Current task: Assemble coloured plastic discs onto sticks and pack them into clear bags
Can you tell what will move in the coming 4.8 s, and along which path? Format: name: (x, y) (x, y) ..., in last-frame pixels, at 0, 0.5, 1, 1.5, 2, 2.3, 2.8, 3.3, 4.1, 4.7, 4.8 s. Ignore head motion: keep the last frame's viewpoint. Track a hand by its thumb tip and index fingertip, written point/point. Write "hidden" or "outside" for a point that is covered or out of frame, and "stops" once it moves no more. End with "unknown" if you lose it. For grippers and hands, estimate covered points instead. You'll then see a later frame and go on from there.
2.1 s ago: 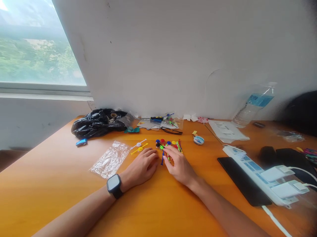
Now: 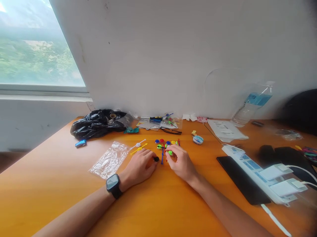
black plastic disc: (157, 159) (161, 177) (163, 178) (159, 168) (157, 169) stops
black plastic stick: hidden hidden hidden (164, 143) (158, 160) (156, 162) (155, 166) stops
left hand: (155, 162)/(157, 161) (160, 182)/(164, 180) (165, 185)/(166, 171) (159, 172)/(162, 170) (157, 172)/(158, 162) (154, 165)/(157, 164) (155, 168)/(157, 168) (156, 168)/(159, 170) (157, 170)/(156, 172) stops
right hand: (167, 152)/(164, 153) (169, 151)/(165, 152) (169, 151)/(166, 152) (172, 144)/(169, 144) (163, 157)/(161, 158) (160, 161)/(160, 165) (159, 164)/(159, 160) (159, 165)/(159, 165) (159, 166)/(158, 166) (158, 167)/(162, 169) (158, 167)/(161, 168)

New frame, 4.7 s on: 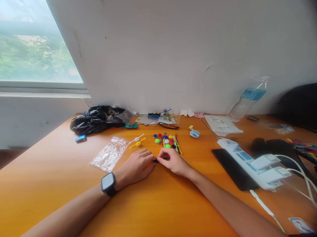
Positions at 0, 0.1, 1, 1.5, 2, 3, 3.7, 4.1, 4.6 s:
left hand: (155, 162)/(154, 165) (156, 162)/(155, 164) (156, 160)/(156, 163) (147, 146)/(151, 148) (145, 145)/(149, 147) (143, 144)/(146, 145) stops
right hand: (156, 160)/(160, 161) (156, 159)/(159, 161) (157, 159)/(159, 161) (164, 146)/(164, 153) (168, 143)/(169, 147) (164, 147)/(159, 145) (161, 149)/(156, 148) stops

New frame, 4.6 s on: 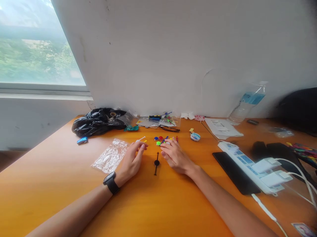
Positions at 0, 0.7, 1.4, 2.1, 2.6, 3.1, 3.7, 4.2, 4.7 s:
black plastic disc: (157, 163) (157, 163) (157, 163) (143, 151) (139, 151) (139, 152) (141, 152) hidden hidden
black plastic stick: (157, 163) (157, 163) (157, 163) (145, 150) (144, 150) (142, 150) (143, 149) hidden hidden
left hand: (145, 145)/(147, 149) (144, 145)/(147, 149) (154, 157)/(156, 154) (144, 151)/(145, 151) (144, 148)/(144, 148) (146, 148)/(145, 147) (146, 152)/(149, 148) (147, 153)/(151, 149) (153, 161)/(158, 160)

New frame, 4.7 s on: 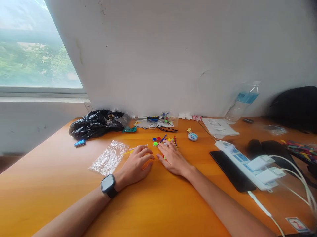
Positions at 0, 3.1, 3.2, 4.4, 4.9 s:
blue plastic disc: (154, 139) (154, 139) (154, 139) (154, 155) (154, 158)
blue plastic stick: (163, 138) (163, 138) (163, 138) (164, 143) (156, 158)
right hand: (158, 155)/(156, 147) (155, 159)/(155, 147) (155, 159)/(156, 148) (174, 139)/(176, 142) (159, 156)/(163, 158)

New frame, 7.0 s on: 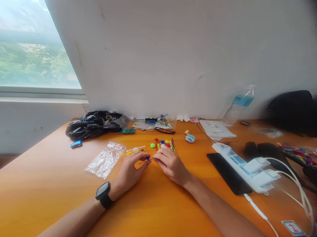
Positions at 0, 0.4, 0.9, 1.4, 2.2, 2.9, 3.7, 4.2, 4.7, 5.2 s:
blue plastic disc: (148, 159) (148, 160) (153, 161) (151, 157) (137, 146) (133, 141) (132, 146) stops
blue plastic stick: (150, 159) (149, 160) (154, 164) (152, 156) (139, 145) (134, 141) (131, 146) stops
red plastic stick: (157, 146) (157, 146) (157, 146) (157, 146) (157, 146) (157, 146) (157, 146) (157, 146) (155, 154) (151, 166)
left hand: (150, 160)/(151, 158) (149, 162)/(152, 160) (152, 160)/(156, 160) (150, 158)/(151, 156) (137, 145)/(137, 146) (134, 141)/(133, 137) (133, 147)/(133, 148) (135, 147)/(132, 152) (135, 145)/(136, 143) (147, 162)/(149, 161)
right hand: (157, 158)/(152, 159) (156, 159)/(152, 160) (159, 153)/(154, 155) (165, 148)/(167, 167) (161, 151)/(161, 171) (154, 163)/(156, 166) (154, 164)/(156, 168) (157, 159)/(156, 155) (155, 160)/(154, 155) (155, 161)/(154, 164)

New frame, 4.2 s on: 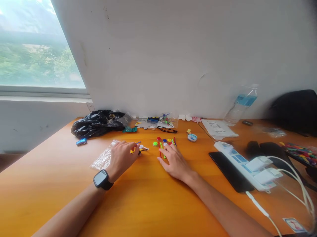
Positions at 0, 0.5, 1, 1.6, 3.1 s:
red plastic stick: (160, 151) (160, 151) (157, 162) (155, 152) hidden
left hand: (138, 145)/(136, 151) (139, 143)/(140, 141) (151, 160)/(153, 159) (149, 156)/(152, 155) (153, 166)/(153, 171)
right hand: (159, 158)/(159, 154) (158, 159)/(157, 153) (158, 159)/(157, 162) (161, 154)/(159, 152) (171, 147)/(164, 147)

